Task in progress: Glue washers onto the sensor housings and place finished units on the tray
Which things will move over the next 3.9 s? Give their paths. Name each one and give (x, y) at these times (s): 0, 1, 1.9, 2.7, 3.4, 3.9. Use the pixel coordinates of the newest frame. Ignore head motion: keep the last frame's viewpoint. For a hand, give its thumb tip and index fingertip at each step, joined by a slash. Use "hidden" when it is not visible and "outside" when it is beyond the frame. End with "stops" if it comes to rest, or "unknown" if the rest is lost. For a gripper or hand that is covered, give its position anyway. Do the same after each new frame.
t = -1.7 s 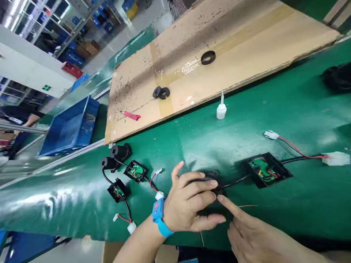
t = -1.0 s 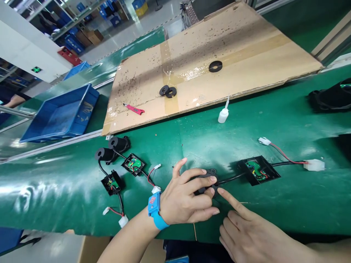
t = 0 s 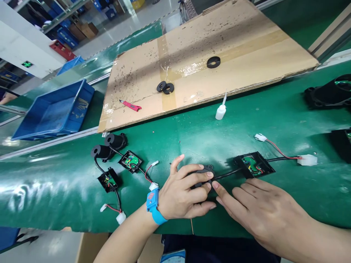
right hand: (241, 199)/(217, 186) (222, 196)/(216, 188) (221, 198)/(215, 189) (224, 235)/(212, 217) (231, 232)/(214, 222) (229, 225)/(215, 215)

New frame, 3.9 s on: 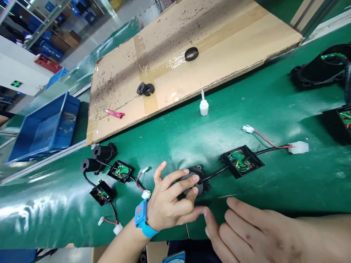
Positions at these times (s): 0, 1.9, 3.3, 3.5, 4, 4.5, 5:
left hand: (203, 204)/(194, 198) (200, 190)/(194, 180) (193, 213)/(190, 199) (185, 196)/(182, 190) (175, 182)/(179, 173) (185, 186)/(181, 158) (185, 185)/(183, 165)
right hand: (217, 232)/(204, 221) (221, 197)/(204, 192) (221, 203)/(201, 191) (223, 202)/(201, 193) (212, 204)/(200, 195) (205, 205)/(199, 196) (204, 204)/(199, 194)

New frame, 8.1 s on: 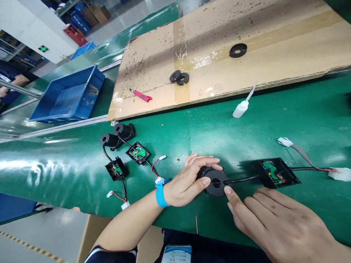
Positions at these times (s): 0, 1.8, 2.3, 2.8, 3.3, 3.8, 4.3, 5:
left hand: (210, 181)/(219, 163) (212, 182)/(220, 157) (210, 183)/(219, 155) (210, 182)/(224, 169) (207, 183)/(225, 179) stops

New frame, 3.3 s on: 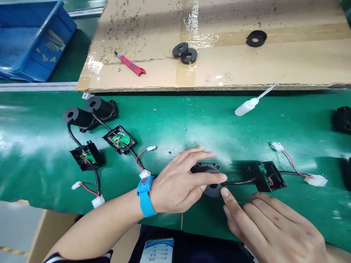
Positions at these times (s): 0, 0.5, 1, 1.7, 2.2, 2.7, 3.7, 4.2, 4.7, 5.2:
left hand: (203, 183)/(222, 179) (199, 184)/(222, 181) (201, 183)/(223, 179) (204, 182)/(223, 179) (205, 182)/(225, 163) (206, 182)/(215, 150) (206, 185)/(221, 154) (221, 200)/(210, 185) (224, 198)/(210, 185) (210, 194)/(205, 193)

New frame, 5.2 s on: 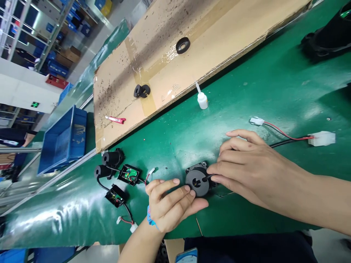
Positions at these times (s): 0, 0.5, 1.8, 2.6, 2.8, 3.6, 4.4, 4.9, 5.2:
black sensor housing with foam washer and wired circuit box: (197, 180) (199, 181) (197, 182) (200, 185) (200, 189) (200, 194) (200, 193) (199, 198) (200, 198)
left hand: (201, 195)/(193, 195) (209, 203)/(193, 201) (176, 186)/(184, 174) (201, 206)/(186, 168) (198, 205)/(186, 175) (192, 203)/(184, 195) (192, 202)/(187, 190) (193, 207)/(188, 197) (197, 211)/(187, 193)
right hand: (213, 170)/(211, 176) (213, 181)/(205, 182) unknown

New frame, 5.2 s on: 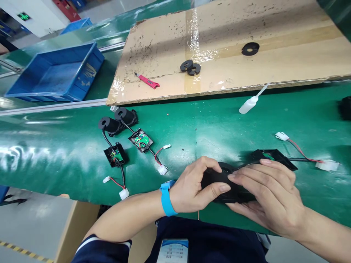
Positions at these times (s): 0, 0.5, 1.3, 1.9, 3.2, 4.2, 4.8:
black sensor housing with foam washer and wired circuit box: (223, 183) (222, 182) (223, 180) (228, 178) (224, 175) (221, 178) (224, 184)
left hand: (230, 190)/(219, 173) (230, 193)/(220, 177) (228, 191)/(215, 174) (227, 198)/(225, 183) (218, 193)/(216, 176) (205, 185)/(210, 176) (212, 195)/(214, 180)
right hand: (227, 190)/(229, 180) (230, 191)/(231, 181) (227, 196)/(235, 161) (244, 169)/(244, 175) (227, 188)/(227, 167) (243, 182)/(235, 181) (245, 183)/(238, 182)

